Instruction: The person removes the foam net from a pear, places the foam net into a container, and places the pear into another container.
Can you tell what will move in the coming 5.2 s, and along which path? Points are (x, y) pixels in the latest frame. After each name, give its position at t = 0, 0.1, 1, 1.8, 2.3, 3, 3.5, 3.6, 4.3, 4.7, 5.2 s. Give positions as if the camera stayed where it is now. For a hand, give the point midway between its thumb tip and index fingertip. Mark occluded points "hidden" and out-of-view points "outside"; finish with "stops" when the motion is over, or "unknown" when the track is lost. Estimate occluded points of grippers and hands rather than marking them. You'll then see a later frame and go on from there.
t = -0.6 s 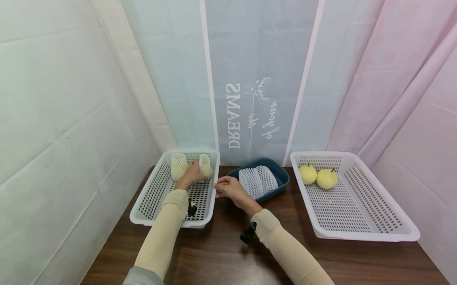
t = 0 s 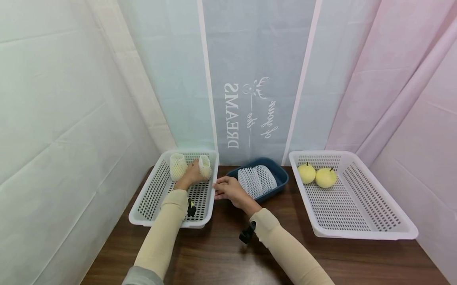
yellow pear: (204, 172) (204, 172) (203, 171) (201, 170) (202, 167) (205, 165) (206, 164) (207, 164) (210, 162) (214, 162) (220, 161)
white foam net: (204, 166) (205, 166) (204, 165) (201, 164) (203, 163) (206, 161) (207, 160) (207, 159) (211, 157) (215, 156) (220, 155)
left hand: (204, 171) (205, 170) (205, 170) (201, 170) (203, 168) (207, 165) (209, 165) (210, 164) (214, 162) (219, 161) (225, 160)
right hand: (216, 185) (216, 185) (215, 185) (215, 185) (216, 185) (215, 185) (216, 185) (216, 185) (220, 180) (225, 173) (230, 167)

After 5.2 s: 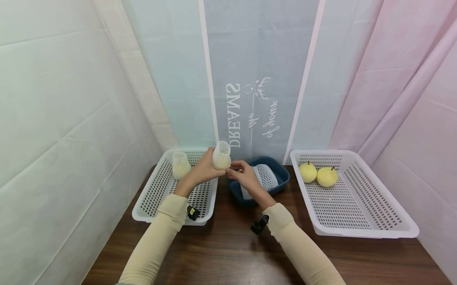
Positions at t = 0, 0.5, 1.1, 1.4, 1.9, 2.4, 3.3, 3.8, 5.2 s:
yellow pear: (221, 161) (227, 162) (230, 164) (232, 166) (236, 170) (240, 176) (245, 189) (247, 196) (252, 215)
white foam net: (221, 155) (227, 156) (231, 159) (233, 161) (236, 166) (241, 171) (245, 184) (248, 191) (252, 212)
left hand: (227, 160) (230, 161) (236, 163) (237, 165) (241, 169) (246, 175) (252, 187) (253, 195) (260, 214)
right hand: (231, 167) (236, 164) (241, 167) (243, 168) (247, 174) (252, 179) (259, 191) (261, 197) (265, 217)

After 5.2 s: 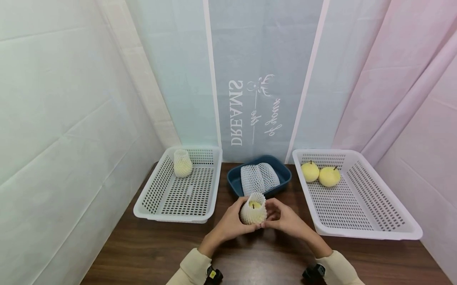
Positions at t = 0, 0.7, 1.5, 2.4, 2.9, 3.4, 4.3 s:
white foam net: (253, 211) (253, 215) (254, 216) (252, 217) stops
left hand: (261, 213) (261, 218) (260, 217) (258, 219) (258, 219) (256, 220) (255, 221)

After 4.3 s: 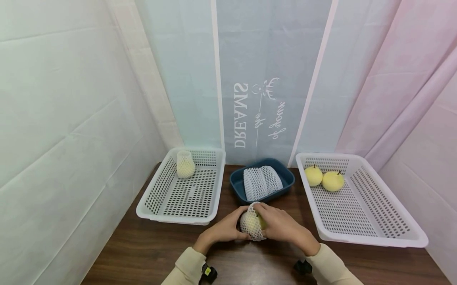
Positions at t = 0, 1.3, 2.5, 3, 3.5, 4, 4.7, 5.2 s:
yellow pear: (255, 222) (260, 214) (262, 205) (263, 201) (264, 196) (266, 190) (274, 180) (279, 176)
white foam net: (252, 222) (254, 216) (255, 213) (256, 213) (256, 211) (256, 209) (257, 205) (257, 201)
left hand: (257, 224) (256, 224) (256, 219) (258, 218) (257, 218) (256, 217) (257, 212) (257, 209)
right hand: (260, 223) (263, 215) (262, 207) (263, 202) (265, 198) (268, 191) (275, 180) (281, 176)

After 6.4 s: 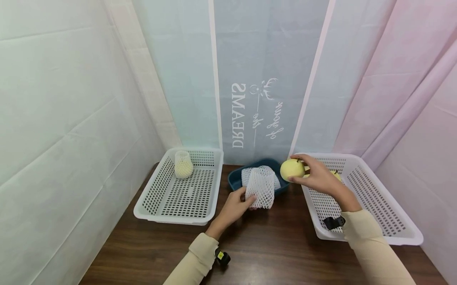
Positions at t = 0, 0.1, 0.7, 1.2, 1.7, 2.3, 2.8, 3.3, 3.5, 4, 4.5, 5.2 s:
yellow pear: (292, 170) (293, 171) (298, 170) (303, 171) (308, 172) (315, 174) (317, 177) (315, 183) (315, 184) (315, 184) (315, 185) (315, 188)
white foam net: (260, 189) (261, 188) (263, 182) (264, 178) (268, 175) (268, 172) (269, 172) stops
left hand: (260, 195) (261, 195) (264, 190) (265, 185) (268, 182) (268, 176) (269, 177) (269, 181) (268, 180) (267, 177) (266, 174) (277, 185)
right hand: (295, 169) (296, 169) (301, 168) (306, 168) (312, 169) (319, 170) (319, 175) (318, 181) (318, 183) (317, 183) (317, 184) (318, 189)

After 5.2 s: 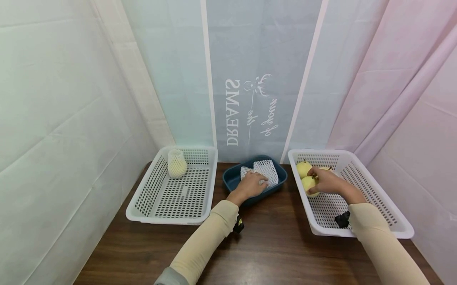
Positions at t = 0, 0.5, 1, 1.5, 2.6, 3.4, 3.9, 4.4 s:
left hand: (272, 183) (275, 185) (275, 185) (274, 184) (272, 180) (268, 176) stops
right hand: (312, 186) (313, 188) (313, 189) (314, 188) (314, 179) (309, 173) (303, 175) (294, 177)

